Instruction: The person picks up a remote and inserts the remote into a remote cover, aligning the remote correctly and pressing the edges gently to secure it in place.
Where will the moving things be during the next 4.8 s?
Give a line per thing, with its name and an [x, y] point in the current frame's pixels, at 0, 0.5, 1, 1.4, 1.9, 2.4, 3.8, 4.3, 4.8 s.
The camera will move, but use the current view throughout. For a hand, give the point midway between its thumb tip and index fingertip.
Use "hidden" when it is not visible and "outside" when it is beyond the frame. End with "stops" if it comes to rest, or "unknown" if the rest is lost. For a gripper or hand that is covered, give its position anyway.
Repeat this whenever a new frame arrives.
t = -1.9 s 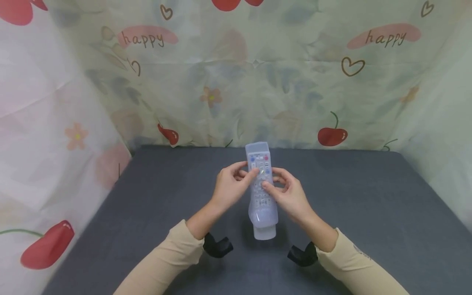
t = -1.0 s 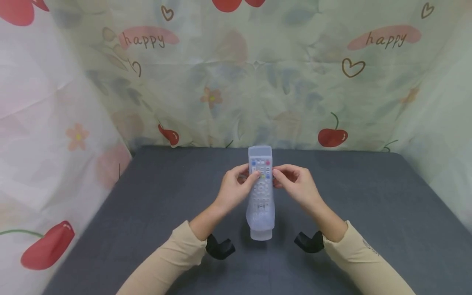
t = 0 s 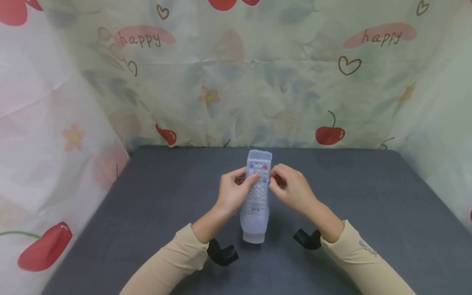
white remote control: [256, 202] [255, 199] [258, 195] [260, 192] [259, 195] [260, 195] [259, 194] [260, 198] [255, 203]
left hand: [256, 170] [255, 168] [256, 165] [251, 162] [249, 167] [249, 170] [252, 164] [256, 167] [256, 172]
right hand: [271, 180] [268, 179] [262, 180] [265, 176] [265, 178] [266, 177] [264, 174] [268, 171] [268, 178]

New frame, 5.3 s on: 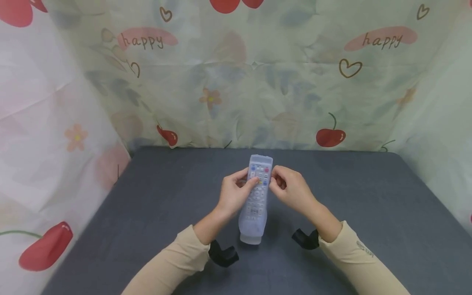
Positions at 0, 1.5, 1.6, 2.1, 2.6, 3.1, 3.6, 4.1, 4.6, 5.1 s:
left hand: [257, 171] [253, 166] [253, 165] [250, 171] [250, 175] [250, 179] [252, 174] [257, 173] stops
right hand: [272, 181] [260, 181] [261, 181] [264, 179] [263, 179] [264, 179] [265, 177] [260, 181] [269, 172] [272, 179]

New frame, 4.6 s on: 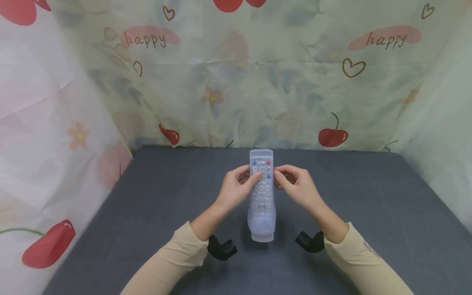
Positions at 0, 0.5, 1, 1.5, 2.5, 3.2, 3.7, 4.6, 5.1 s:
left hand: [260, 170] [259, 170] [257, 166] [258, 165] [251, 168] [250, 175] [249, 176] [254, 171] [256, 169]
right hand: [271, 172] [274, 179] [272, 180] [268, 178] [265, 179] [265, 179] [265, 178] [261, 181] [268, 176]

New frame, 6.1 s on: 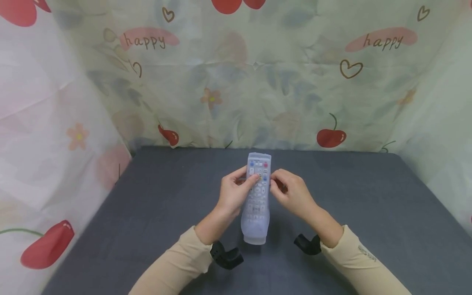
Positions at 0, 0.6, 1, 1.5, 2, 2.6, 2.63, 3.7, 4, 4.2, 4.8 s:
white remote control: [257, 202] [256, 199] [256, 197] [259, 193] [261, 194] [263, 192] [263, 192] [261, 197] [260, 196] [259, 194] [260, 200]
translucent silicone remote cover: [257, 196] [256, 193] [256, 191] [259, 188] [261, 189] [263, 187] [263, 187] [260, 192] [260, 191] [259, 190] [260, 197]

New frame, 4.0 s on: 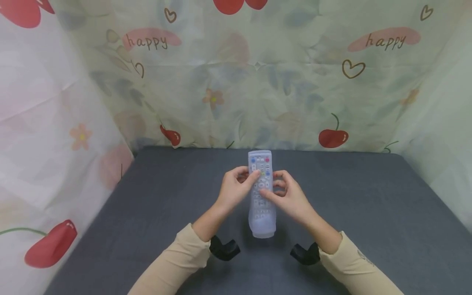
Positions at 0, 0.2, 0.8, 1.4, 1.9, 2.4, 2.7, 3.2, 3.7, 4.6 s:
right hand: [264, 183] [267, 177] [274, 177] [274, 179] [273, 183] [265, 180] [262, 182] [266, 179] stops

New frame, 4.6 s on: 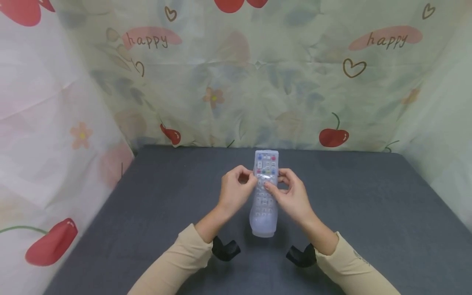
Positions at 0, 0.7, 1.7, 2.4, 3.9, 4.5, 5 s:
left hand: [253, 176] [258, 172] [263, 176] [259, 169] [251, 168] [252, 170] [255, 168]

